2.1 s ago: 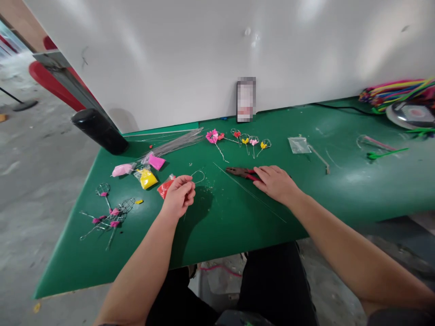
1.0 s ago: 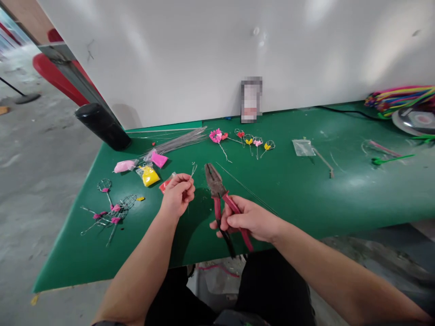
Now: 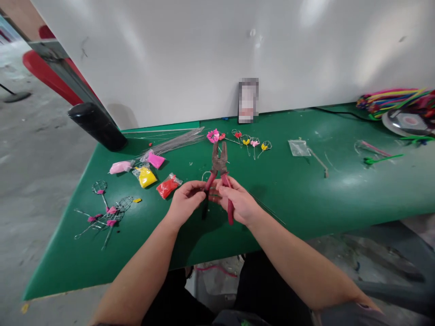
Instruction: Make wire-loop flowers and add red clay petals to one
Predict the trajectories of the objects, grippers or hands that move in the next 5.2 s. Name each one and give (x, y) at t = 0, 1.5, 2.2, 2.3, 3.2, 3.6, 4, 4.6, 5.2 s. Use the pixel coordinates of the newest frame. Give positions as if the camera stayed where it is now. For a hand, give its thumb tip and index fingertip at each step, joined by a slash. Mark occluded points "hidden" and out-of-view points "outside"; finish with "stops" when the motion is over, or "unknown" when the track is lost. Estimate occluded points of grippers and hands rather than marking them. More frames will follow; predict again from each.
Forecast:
red-handled pliers: (219, 177) (219, 198) (224, 195) (224, 195) (222, 198) (224, 199) stops
thin wire with a loop: (203, 187) (187, 180) (190, 183) (191, 184) (191, 184) (193, 185) (194, 185) (198, 188) (195, 189)
left hand: (205, 195)/(205, 186) (187, 183)/(184, 179) (192, 185)/(186, 183) (192, 185)/(185, 183) (189, 189)/(193, 185) (192, 190)/(195, 188) (192, 189)/(193, 183) (199, 192)/(200, 188) (198, 192)/(198, 187)
right hand: (217, 189)/(223, 189) (229, 210)/(227, 211) (232, 203)/(229, 201) (233, 204)/(230, 203) (230, 206)/(229, 207) (227, 208)/(229, 206) (227, 207)/(230, 205) stops

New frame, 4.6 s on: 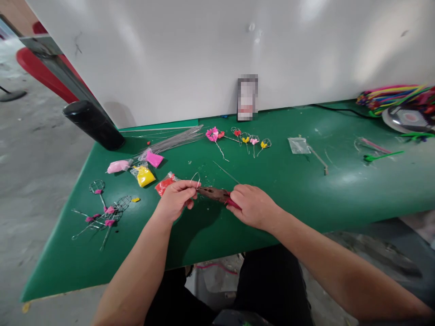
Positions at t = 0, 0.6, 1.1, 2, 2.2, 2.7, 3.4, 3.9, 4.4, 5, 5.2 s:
red-handled pliers: (226, 197) (225, 200) (231, 208) (233, 204) (231, 203) (237, 205) (229, 214) (227, 209) (227, 205) (222, 188) (220, 186)
thin wire with a loop: (196, 187) (193, 188) (197, 205) (204, 200) (202, 197) (199, 196) (199, 201) (202, 201) (200, 204) (207, 210) (206, 209)
left hand: (197, 191)/(198, 186) (197, 191)/(196, 186) (201, 203)/(204, 198) (206, 195)/(201, 195) (204, 192)/(199, 191) (199, 192)/(194, 191) (197, 196)/(195, 195) (200, 197)/(197, 197) (199, 199)/(197, 197) (206, 205)/(204, 204) (206, 205)/(204, 205)
right hand: (229, 206)/(234, 203) (228, 208)/(232, 205) (236, 218)/(241, 215) (238, 214)/(241, 211) (236, 214)/(240, 212) (240, 217)/(251, 218) (231, 226)/(237, 230) (227, 226)/(225, 230) (219, 222)/(219, 219) (214, 192)/(220, 198) (212, 190)/(220, 196)

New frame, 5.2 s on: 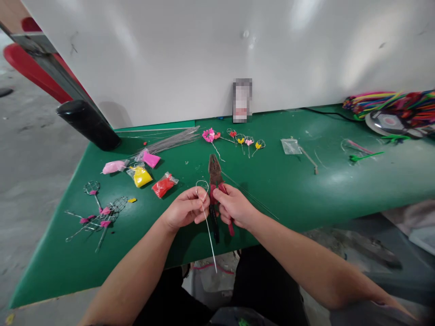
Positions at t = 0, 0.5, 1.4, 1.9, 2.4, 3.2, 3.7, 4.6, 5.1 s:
red-handled pliers: (217, 186) (221, 185) (227, 211) (226, 212) (227, 210) (227, 210) (227, 210) (231, 213) (232, 216)
left hand: (204, 203)/(202, 203) (208, 203)/(206, 204) (195, 198)/(193, 196) (196, 197)/(195, 197) (198, 197)/(195, 196) (198, 197)/(196, 195) (199, 196)/(197, 195) (198, 205)/(197, 206) (200, 210)/(198, 212)
right hand: (209, 189)/(216, 195) (214, 189)/(218, 194) (227, 221)/(236, 224) (225, 223)/(237, 225) (224, 218)/(237, 222) (226, 219)/(238, 222) (226, 218)/(238, 222) (232, 220)/(239, 222) (234, 224)/(240, 224)

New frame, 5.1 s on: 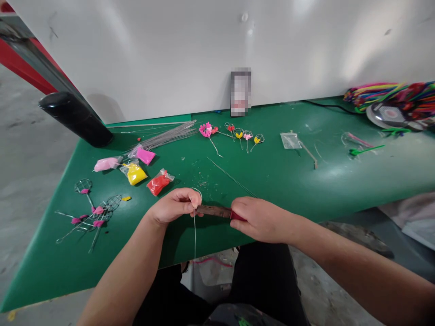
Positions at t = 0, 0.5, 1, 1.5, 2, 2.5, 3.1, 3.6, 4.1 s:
red-handled pliers: (230, 214) (230, 218) (229, 220) (230, 218) (230, 208) (215, 183) (230, 188) (226, 209) (223, 213)
thin wire with a loop: (194, 213) (195, 216) (192, 216) (195, 214) (190, 204) (198, 208) (190, 195) (193, 199) (194, 199)
left hand: (195, 209)/(193, 211) (197, 213)/(195, 214) (196, 212)/(195, 213) (198, 209)/(197, 209) (190, 196)/(190, 198) (197, 203)/(196, 203) (189, 190)/(189, 191) (190, 194)/(188, 194) (189, 195)/(189, 194)
right hand: (232, 223)/(238, 222) (234, 226)/(236, 227) (232, 230)/(239, 232) (231, 226)/(239, 228) (226, 218)/(234, 223) (205, 187)/(210, 193) (227, 192)/(223, 199) (223, 219)/(229, 223) (220, 223)/(231, 227)

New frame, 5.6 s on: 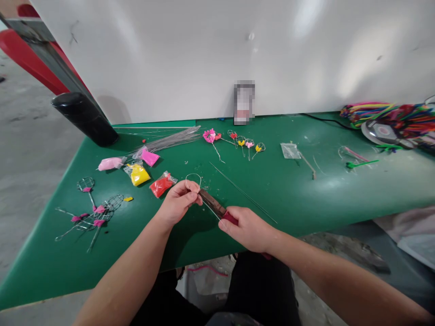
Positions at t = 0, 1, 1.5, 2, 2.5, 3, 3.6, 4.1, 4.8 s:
red-handled pliers: (224, 215) (223, 216) (224, 216) (227, 215) (226, 212) (225, 213) (227, 212) (220, 204) (233, 191)
thin wire with a loop: (201, 197) (201, 200) (201, 200) (203, 199) (203, 196) (202, 196) (203, 195) (195, 190) (192, 188)
left hand: (198, 196)/(195, 194) (198, 197)/(196, 195) (200, 195)/(197, 194) (202, 195)/(199, 194) (202, 193)/(198, 192) (202, 194)/(197, 192) (203, 193)/(199, 191) (197, 188)/(195, 190) (189, 182)/(186, 186)
right hand: (218, 223)/(234, 227) (221, 225)/(226, 233) (222, 226)/(230, 231) (220, 224)/(235, 227) (218, 223)/(232, 224) (219, 219)/(227, 218) (216, 222)/(225, 220) (216, 214)/(220, 206) (232, 201)/(228, 199)

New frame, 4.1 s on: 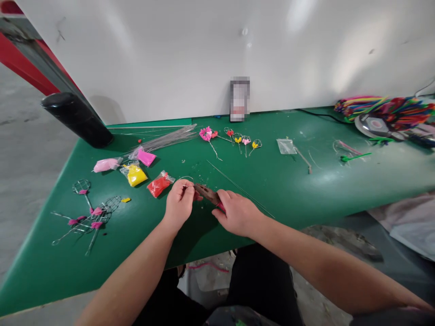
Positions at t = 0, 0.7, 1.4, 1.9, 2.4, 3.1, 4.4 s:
red-handled pliers: (217, 202) (231, 189) (259, 169) stops
thin wire with a loop: (192, 188) (189, 187) (192, 188) (199, 196) (198, 190) (198, 187) (203, 192)
left hand: (195, 186)/(193, 188) (186, 181)/(183, 185) (190, 182)/(187, 185) (197, 191)/(192, 192) (198, 190)/(198, 186) (201, 189)/(200, 191) (204, 195)/(204, 200)
right hand: (215, 211)/(218, 204) (230, 198)/(225, 197) (256, 173)/(262, 170) (195, 196)/(196, 198) (202, 190)/(201, 195) (202, 191)/(198, 191) (203, 188)/(206, 188)

